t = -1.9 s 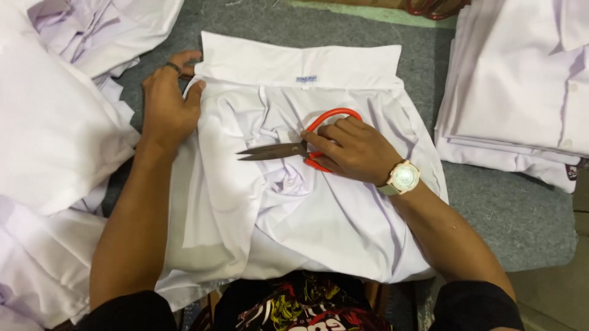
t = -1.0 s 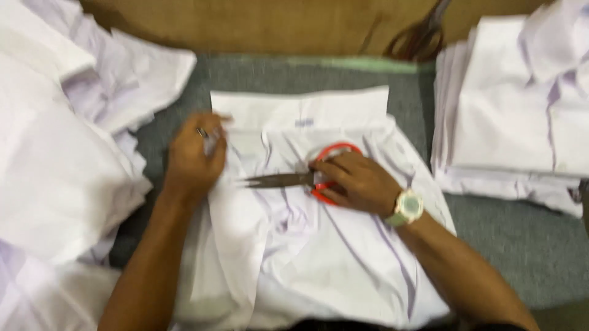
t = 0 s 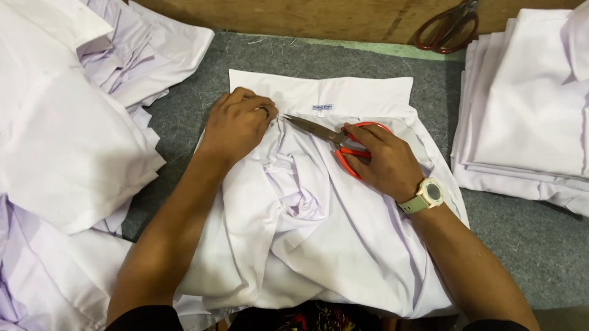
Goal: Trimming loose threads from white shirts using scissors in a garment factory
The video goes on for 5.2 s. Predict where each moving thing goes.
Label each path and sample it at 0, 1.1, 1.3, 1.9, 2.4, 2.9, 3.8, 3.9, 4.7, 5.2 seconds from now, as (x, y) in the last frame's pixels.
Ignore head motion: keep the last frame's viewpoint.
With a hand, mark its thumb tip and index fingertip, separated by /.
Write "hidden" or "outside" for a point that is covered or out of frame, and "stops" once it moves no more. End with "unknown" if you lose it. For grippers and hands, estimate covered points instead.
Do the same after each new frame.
bright red-handled scissors: (339, 139) (337, 122) (334, 122) (333, 123) (332, 126) (323, 140) (314, 135) (304, 122) (302, 132) (310, 131)
left hand: (270, 112)/(264, 119) (260, 103)/(262, 104) (202, 86)/(203, 88) (216, 106)/(221, 98) (217, 102)/(219, 94) (241, 92)/(236, 77) (226, 109)/(226, 92) (223, 104)/(220, 89) (224, 102)/(223, 93) (261, 145)/(265, 124)
right hand: (345, 154)/(343, 124) (342, 136)/(341, 110) (344, 134)/(341, 109) (340, 136)/(339, 112) (339, 138)/(336, 114) (332, 149)/(328, 128) (326, 145)/(320, 122) (317, 132)/(310, 109) (313, 141)/(307, 119) (318, 143)/(316, 117)

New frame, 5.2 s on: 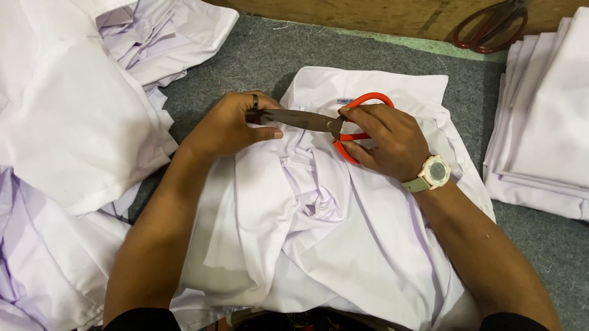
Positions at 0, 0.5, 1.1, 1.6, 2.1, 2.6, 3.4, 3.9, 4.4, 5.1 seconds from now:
bright red-handled scissors: (336, 126) (352, 148) (347, 150) (341, 149) (339, 149) (357, 153) (497, 176) (483, 176) (488, 178) (490, 175)
left hand: (279, 138)/(286, 116) (278, 137)/(288, 128) (280, 130)/(284, 126) (280, 127)/(284, 128) (281, 128)/(283, 130) (250, 96)/(253, 93) (441, 115)/(448, 113) (446, 114)/(445, 115) (449, 118)/(458, 114) (450, 120)/(441, 121)
right hand: (342, 140)/(344, 111) (361, 163)/(360, 135) (358, 165)/(355, 140) (351, 165)/(346, 138) (349, 164)/(345, 139) (368, 171)/(366, 141) (496, 195)/(509, 170) (479, 194)/(496, 171) (486, 196)/(503, 174) (486, 195)/(503, 173)

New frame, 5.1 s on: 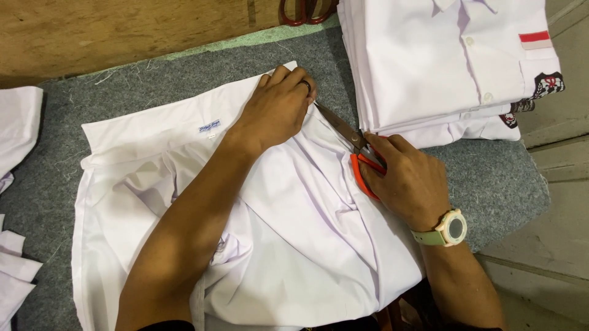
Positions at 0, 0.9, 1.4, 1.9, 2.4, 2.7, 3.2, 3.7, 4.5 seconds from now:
bright red-handled scissors: (359, 143) (377, 129) (390, 130) (388, 130) (379, 136) (379, 134) (379, 135) (381, 133) (289, 223)
left hand: (309, 103)/(304, 106) (296, 109)/(301, 104) (300, 83)/(295, 91) (282, 73)/(294, 89) (303, 97)/(296, 90) (318, 111)/(320, 93) (286, 52)/(285, 57) (115, 26)/(95, 17) (128, 111)/(106, 93)
right hand: (362, 163)/(370, 135) (375, 147)/(390, 112) (383, 149)/(410, 115) (382, 152)/(411, 121) (374, 157)/(402, 123) (375, 156)/(401, 123) (372, 157)/(403, 123) (375, 153)/(405, 123) (311, 236)/(283, 217)

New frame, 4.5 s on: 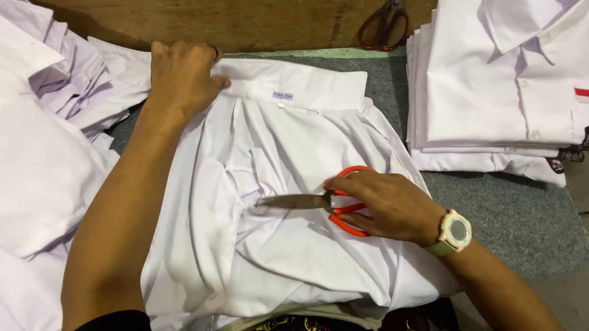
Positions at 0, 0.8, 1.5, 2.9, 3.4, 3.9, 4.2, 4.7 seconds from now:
bright red-handled scissors: (328, 201) (304, 206) (304, 206) (311, 211) (348, 232) (402, 200) (319, 127) (281, 168)
white collared shirt with blue label: (285, 188) (288, 195) (285, 209) (284, 214) (284, 209) (286, 213) (276, 214) (282, 208)
left hand: (227, 82)/(216, 66) (200, 100)/(192, 98) (170, 163)/(188, 156) (333, 145)/(330, 132) (332, 115)/(336, 125) (174, 55)/(173, 48) (186, 134)/(193, 131) (195, 150)/(199, 150)
right hand: (346, 214)/(328, 187) (355, 99)/(374, 61) (390, 137)/(372, 139) (333, 217)/(332, 194) (364, 245)/(373, 219) (401, 220)/(402, 188) (321, 152)/(323, 131) (291, 177)/(287, 152)

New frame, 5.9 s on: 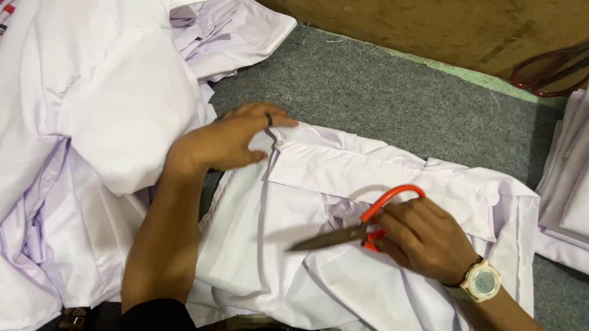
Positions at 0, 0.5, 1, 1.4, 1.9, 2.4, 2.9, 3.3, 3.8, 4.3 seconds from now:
bright red-handled scissors: (362, 232) (367, 261) (379, 192) (380, 192) (391, 187) (395, 182) (380, 196) (375, 204) stops
white collared shirt with blue label: (359, 225) (362, 220) (364, 208) (362, 211) (363, 212) (369, 210) (364, 211) stops
left hand: (262, 155)/(294, 123) (312, 98)/(306, 106) (282, 107)/(287, 95) (283, 129)/(297, 106) (296, 149)/(317, 117) (321, 146)/(329, 132) (307, 171)/(335, 138) (308, 176)/(337, 143) stops
right hand: (372, 239)/(379, 219) (369, 264)/(379, 243) (387, 204)/(396, 179) (388, 205)/(397, 177) (391, 202)/(410, 174) (399, 200)/(415, 174) (387, 212)/(399, 185) (381, 217)/(394, 190) (380, 215)/(393, 195) (379, 218)/(392, 195)

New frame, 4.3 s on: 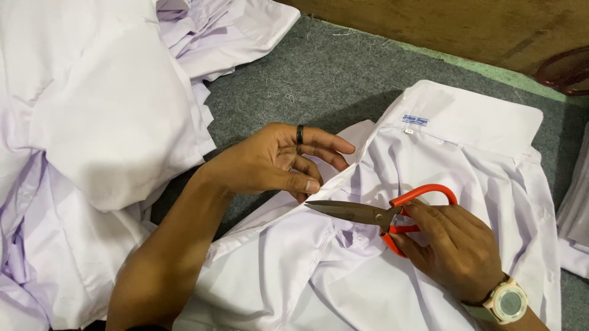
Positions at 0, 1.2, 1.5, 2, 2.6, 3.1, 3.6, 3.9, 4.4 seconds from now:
bright red-handled scissors: (386, 218) (407, 208) (408, 240) (416, 218) (418, 214) (429, 207) (433, 200) stops
white collared shirt with blue label: (377, 226) (376, 215) (377, 214) (374, 220) stops
left hand: (321, 188)/(350, 153) (333, 196)/(344, 165) (318, 172)/(320, 169) (322, 173)/(336, 170) (327, 220)/(332, 195) (313, 145)/(318, 120) (297, 147)/(305, 123) (278, 107)/(253, 126) (272, 139)/(262, 145)
right hand: (394, 232)/(409, 208) (410, 226)/(432, 199) (407, 251)/(418, 224) (421, 234)/(431, 204) (420, 233)/(433, 201) (431, 227)/(449, 197) (430, 221)/(453, 191) stops

